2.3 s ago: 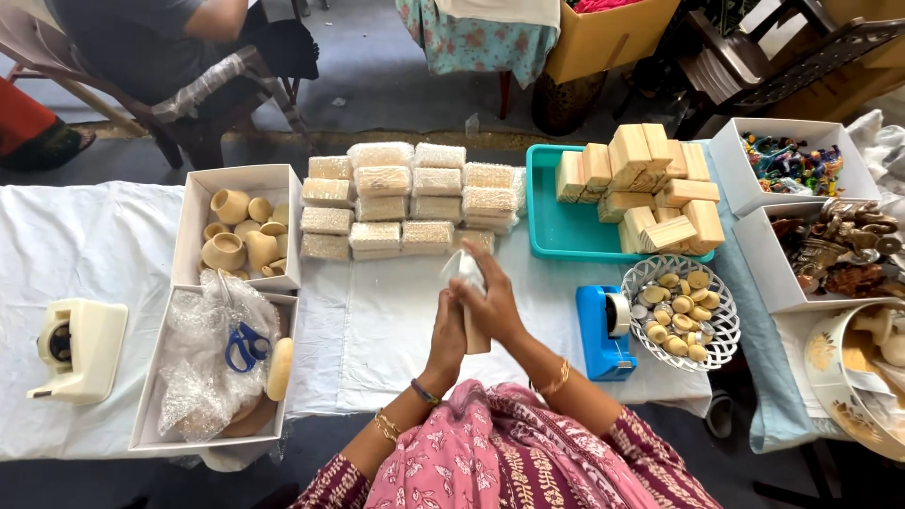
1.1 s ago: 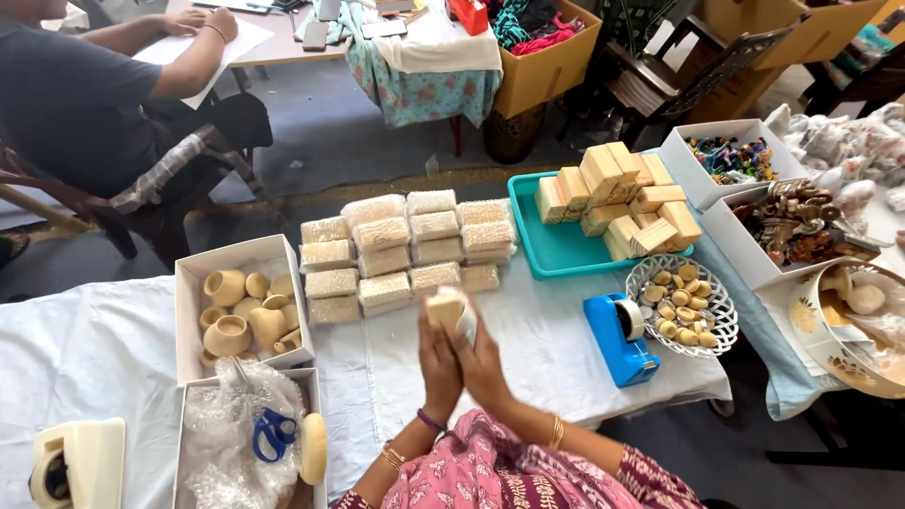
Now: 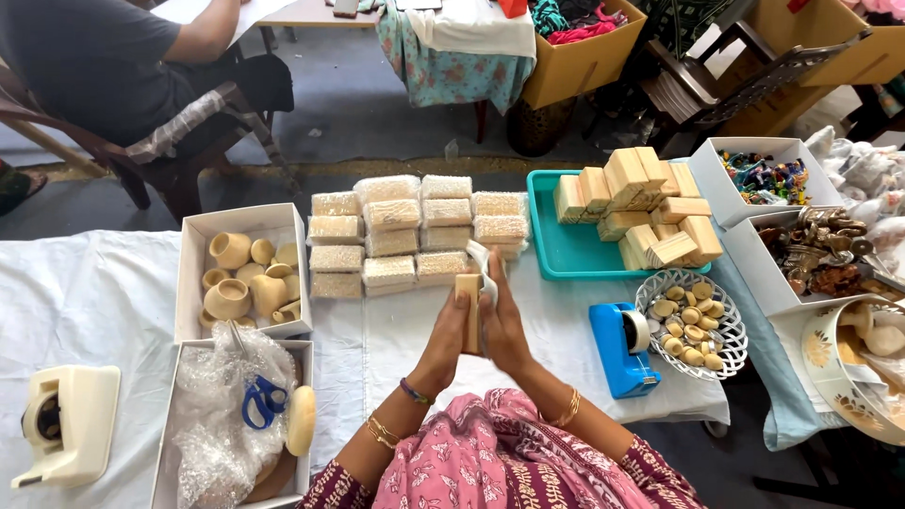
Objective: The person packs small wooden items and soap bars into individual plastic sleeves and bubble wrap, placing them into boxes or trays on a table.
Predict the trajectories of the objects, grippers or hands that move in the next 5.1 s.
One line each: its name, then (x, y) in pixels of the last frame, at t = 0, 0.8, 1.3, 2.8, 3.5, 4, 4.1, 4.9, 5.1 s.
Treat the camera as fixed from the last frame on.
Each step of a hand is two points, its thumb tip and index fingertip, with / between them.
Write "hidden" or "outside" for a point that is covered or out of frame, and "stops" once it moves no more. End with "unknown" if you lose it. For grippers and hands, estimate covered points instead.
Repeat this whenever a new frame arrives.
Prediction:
wooden box with swivel lid: (468, 311) (481, 316) (482, 320) (501, 330) (470, 283) (482, 295) (485, 303) (473, 310) (472, 324)
white wiping cloth: (484, 271) (491, 271) (494, 260) (501, 276) (501, 338) (500, 323) (506, 313) (520, 270) (498, 292)
left hand: (455, 290)/(473, 281) (479, 303)/(478, 304) (461, 302)/(469, 282) (492, 315)/(491, 296) (468, 274)/(459, 251) (486, 294)/(470, 267) (484, 299)/(477, 279) (457, 298)/(486, 301) (459, 298)/(483, 305)
right hand: (480, 302)/(487, 261) (505, 282)/(494, 265) (520, 283)/(508, 274) (525, 268)/(509, 262) (491, 320)/(489, 300) (483, 335)/(478, 302) (491, 324)/(487, 299) (523, 277)/(520, 252) (502, 311)/(498, 300)

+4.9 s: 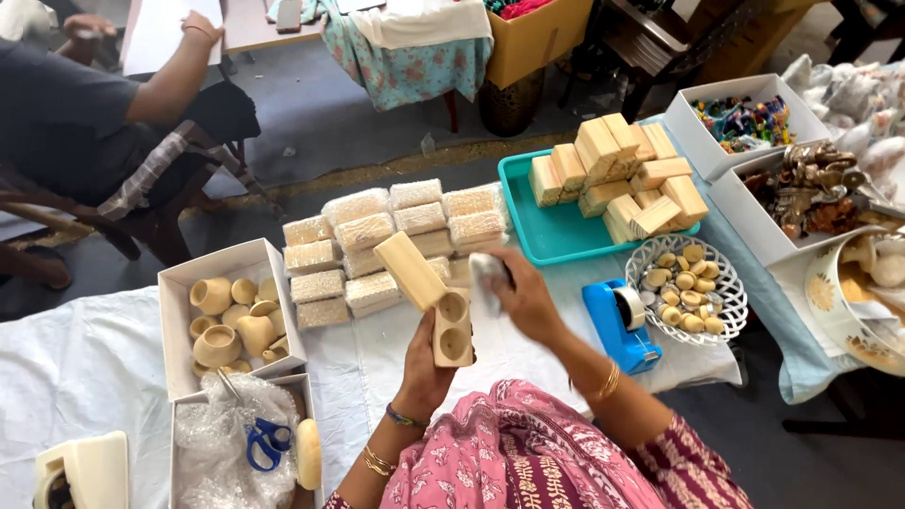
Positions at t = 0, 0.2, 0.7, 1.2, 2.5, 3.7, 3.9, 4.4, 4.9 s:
wooden box with swivel lid: (448, 322) (450, 336) (448, 316) (428, 295) (447, 307) (470, 314) (456, 310) (465, 312) (458, 329)
white wiping cloth: (486, 277) (465, 305) (462, 319) (467, 332) (459, 317) (481, 283) (467, 328) (483, 312) (477, 351)
left hand: (430, 313)/(461, 311) (433, 312)/(459, 314) (437, 301)/(452, 301) (405, 281)/(433, 278) (427, 303)/(452, 308) (450, 311)/(483, 313) (441, 303)/(479, 291) (459, 319)/(487, 309) (461, 335)/(477, 356)
right hand: (491, 283)/(483, 259) (472, 323)/(465, 314) (462, 307)/(460, 294) (463, 325)/(453, 321) (465, 334)/(455, 325) (490, 303)/(478, 291) (477, 334)/(467, 322) (491, 324)/(480, 306) (483, 366)/(478, 353)

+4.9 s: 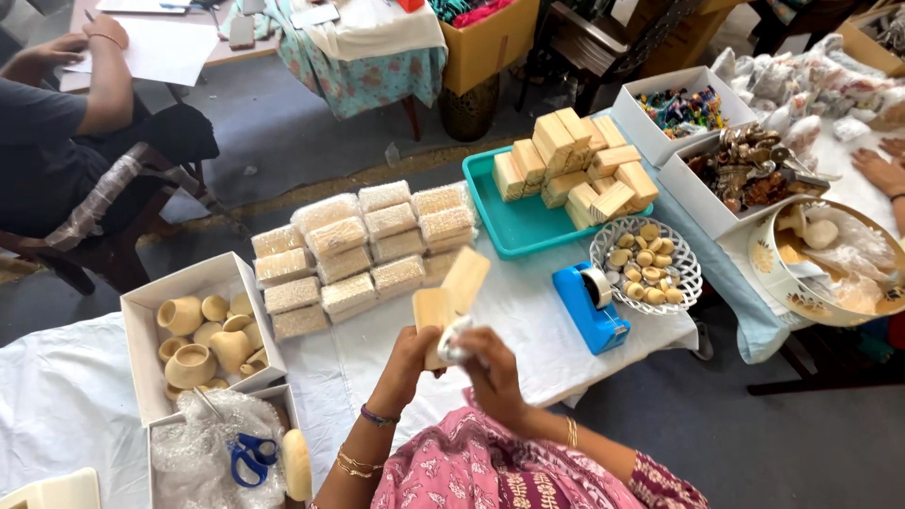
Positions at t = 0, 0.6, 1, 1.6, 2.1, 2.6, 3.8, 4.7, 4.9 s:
wooden box with swivel lid: (434, 322) (424, 299) (444, 322) (431, 330) (424, 330) (424, 330) (424, 330) (432, 331) (433, 334)
white wiping cloth: (454, 341) (626, 340) hidden hidden hidden hidden hidden hidden hidden
small metal cup: hidden hidden hidden hidden (605, 268) (407, 348) (416, 330) (421, 337) (422, 341)
small metal cup: hidden hidden hidden hidden hidden hidden (615, 273) (441, 331) (443, 335)
left hand: (438, 328)/(454, 348) (421, 297)/(438, 309) (449, 339)/(433, 331) (432, 353)/(417, 334) (471, 359)/(463, 348) (407, 344)/(404, 341) (411, 363)/(405, 357) (414, 350)/(410, 326) (414, 354)/(414, 329)
right hand: (461, 355)/(455, 342) (633, 333)/(643, 338) (626, 342)/(629, 332) (642, 291)/(645, 289) (606, 275)/(613, 276) (487, 393)/(487, 388) (612, 275)/(616, 270) (446, 326)/(462, 322) (446, 307)/(458, 303)

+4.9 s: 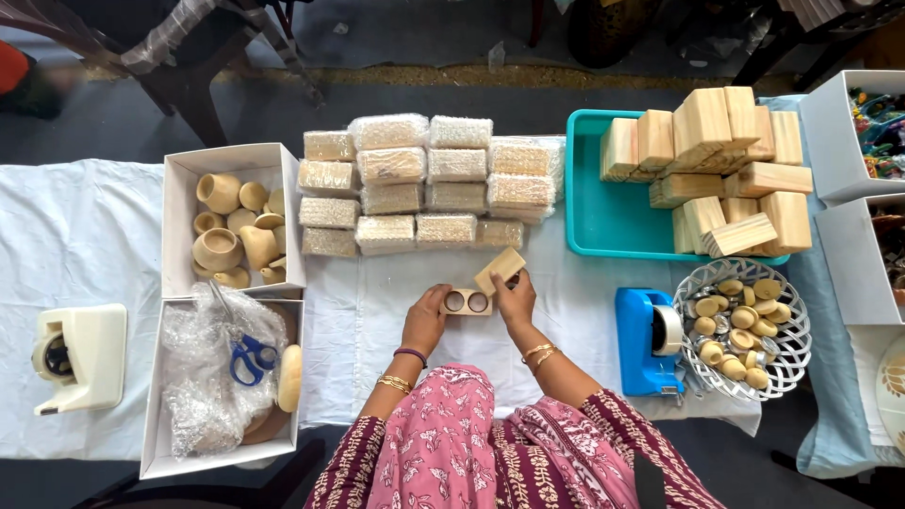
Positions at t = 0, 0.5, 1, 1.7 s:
wooden box with swivel lid: (467, 301) (459, 312) (465, 310) (489, 334)
small metal cup: (454, 301) (455, 320) hidden hidden
left hand: (441, 311)/(450, 286) (452, 335)/(445, 284) (450, 331)/(448, 291) (240, 382)/(176, 375)
right hand: (492, 272)/(507, 270) (471, 317)/(471, 289) (474, 328)/(472, 294) (381, 383)/(376, 369)

